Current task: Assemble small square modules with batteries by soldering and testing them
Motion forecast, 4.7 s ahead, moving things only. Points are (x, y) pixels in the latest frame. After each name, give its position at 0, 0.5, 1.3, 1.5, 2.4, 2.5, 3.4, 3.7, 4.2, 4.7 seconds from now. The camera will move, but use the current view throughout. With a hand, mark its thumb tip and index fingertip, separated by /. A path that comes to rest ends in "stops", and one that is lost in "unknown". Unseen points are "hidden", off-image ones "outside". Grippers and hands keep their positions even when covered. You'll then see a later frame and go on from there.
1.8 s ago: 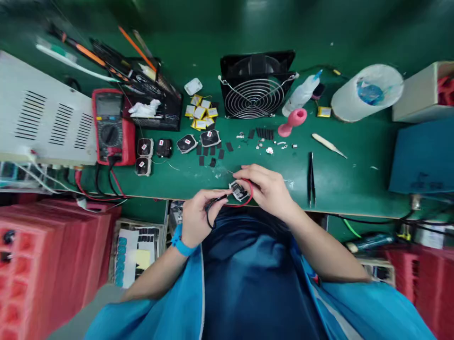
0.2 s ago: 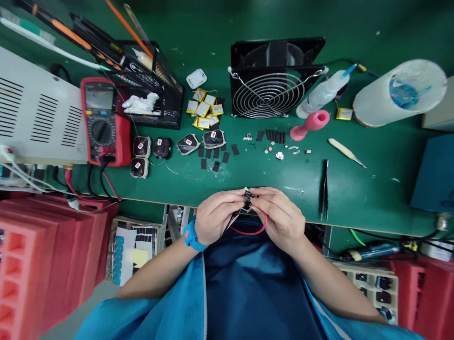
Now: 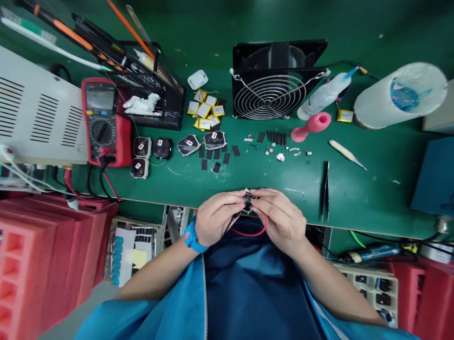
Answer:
red test probe lead: (265, 225) (265, 224) (265, 223) (265, 223) (265, 223) (265, 223) (264, 223) (258, 223) (236, 239) (210, 227)
black test probe lead: (232, 220) (231, 220) (231, 220) (231, 220) (231, 220) (231, 220) (230, 219) (225, 225) (223, 241) hidden
left hand: (243, 212)/(248, 210) (243, 211)/(247, 209) (243, 211)/(247, 210) (244, 211)/(247, 211) (243, 211)/(246, 211) (244, 211)/(245, 212) (243, 211)/(245, 211) (240, 213)/(243, 214) (232, 234)/(237, 231) (175, 223)/(176, 224)
right hand: (254, 209)/(246, 205) (254, 208)/(246, 205) (255, 208)/(246, 204) (255, 208)/(246, 204) (254, 208)/(247, 205) (254, 208)/(247, 205) (254, 208)/(246, 206) (255, 212)/(244, 210) (237, 239)/(229, 241) (310, 192)/(308, 195)

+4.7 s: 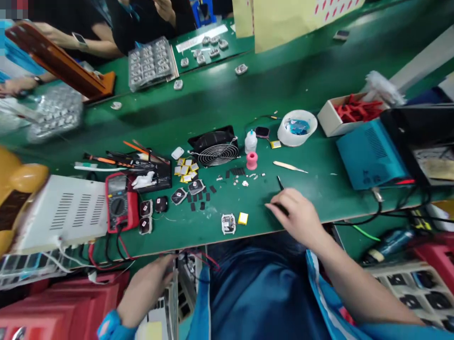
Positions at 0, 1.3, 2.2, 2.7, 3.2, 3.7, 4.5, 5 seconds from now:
black metal tweezers: (281, 186) (283, 192) (289, 211) (261, 227) (261, 230) (259, 241) (258, 243) (259, 239)
left hand: (180, 264)/(182, 266) (230, 237)/(219, 242) (232, 234)/(231, 234) (234, 236)/(235, 230) stops
right hand: (268, 204)/(270, 206) (274, 196)/(278, 190) (270, 214)/(268, 213) (244, 229)/(238, 232) (244, 230)/(237, 233) (242, 237)/(232, 236) stops

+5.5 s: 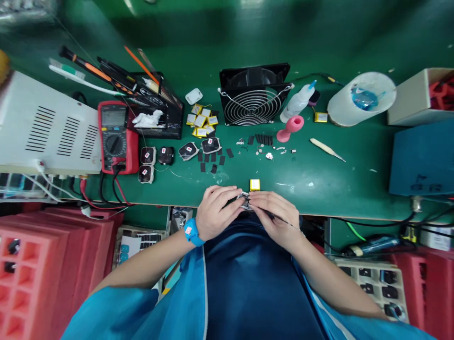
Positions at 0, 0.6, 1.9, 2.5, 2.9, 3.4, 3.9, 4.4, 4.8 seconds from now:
yellow-edged silver battery: (255, 184) (255, 184) (233, 193) (231, 193) stops
black metal tweezers: (272, 215) (306, 174) (308, 181) stops
left hand: (242, 207)/(245, 201) (243, 204)/(239, 203) (236, 201)/(245, 197) (243, 207)/(247, 200) (241, 207)/(246, 200) (237, 196)/(238, 187) (238, 185)/(239, 188) (224, 167)/(227, 170) (223, 163)/(225, 166)
right hand: (252, 207)/(245, 207) (303, 176)/(312, 182) (247, 196)/(245, 197) (249, 188)/(249, 196) (253, 185)/(252, 194) (247, 180)/(246, 187) (243, 186)/(242, 191) (261, 189)/(258, 194) (260, 191)/(257, 195)

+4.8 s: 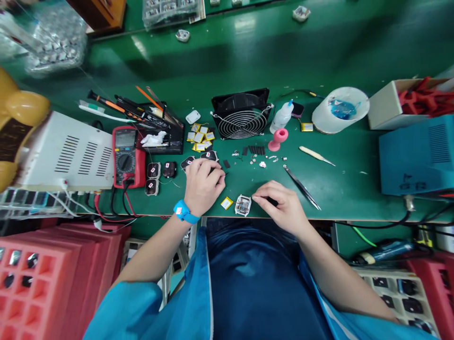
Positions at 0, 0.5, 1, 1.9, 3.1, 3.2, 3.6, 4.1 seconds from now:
left hand: (221, 174)/(223, 177) (224, 177)/(225, 180) (225, 179)/(226, 181) (229, 203)/(236, 200) (229, 206)/(234, 208) stops
right hand: (254, 198)/(252, 202) (254, 198)/(252, 202) (254, 198)/(251, 202) (246, 213)/(241, 209) (247, 213)/(243, 211) (247, 212)/(244, 210) (246, 212)/(245, 211) (250, 214)/(247, 208)

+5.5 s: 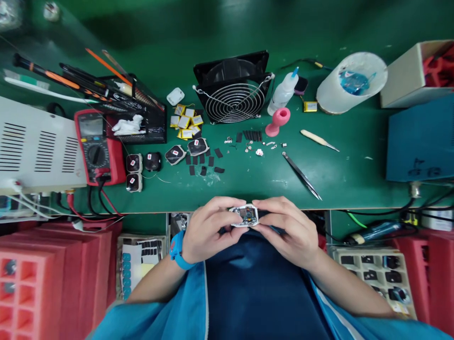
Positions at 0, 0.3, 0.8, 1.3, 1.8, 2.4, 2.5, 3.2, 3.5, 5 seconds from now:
open square module with white frame: (245, 215) (247, 218) (240, 195) (211, 181) (234, 193) (250, 198) stops
black metal tweezers: (302, 176) (302, 176) (300, 174) (304, 179) (311, 191) (288, 218) (287, 218) (285, 205) (288, 205) (285, 198)
left hand: (245, 226)/(240, 223) (246, 230)/(242, 227) (243, 207)/(245, 196) (200, 181)/(209, 176) (238, 204)/(235, 196) (248, 208)/(252, 198) stops
right hand: (256, 224)/(257, 224) (256, 227)/(255, 225) (295, 176)/(300, 176) (291, 179)/(294, 183) (285, 188)/(283, 187) (264, 209)/(256, 206) (263, 208)/(255, 206) (261, 201)/(255, 203) (264, 201)/(255, 205) (260, 199)/(254, 202)

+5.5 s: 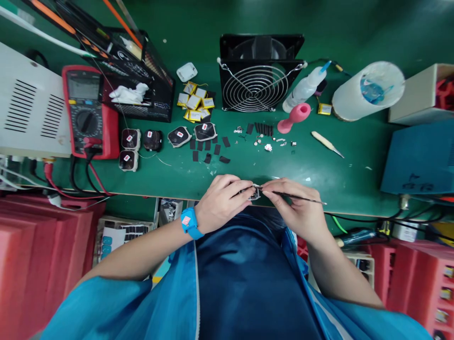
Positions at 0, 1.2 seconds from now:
black metal tweezers: (292, 195) (283, 216)
left hand: (251, 201)/(255, 191) (241, 199)/(245, 198)
right hand: (267, 193)/(260, 196) (260, 210)/(253, 211)

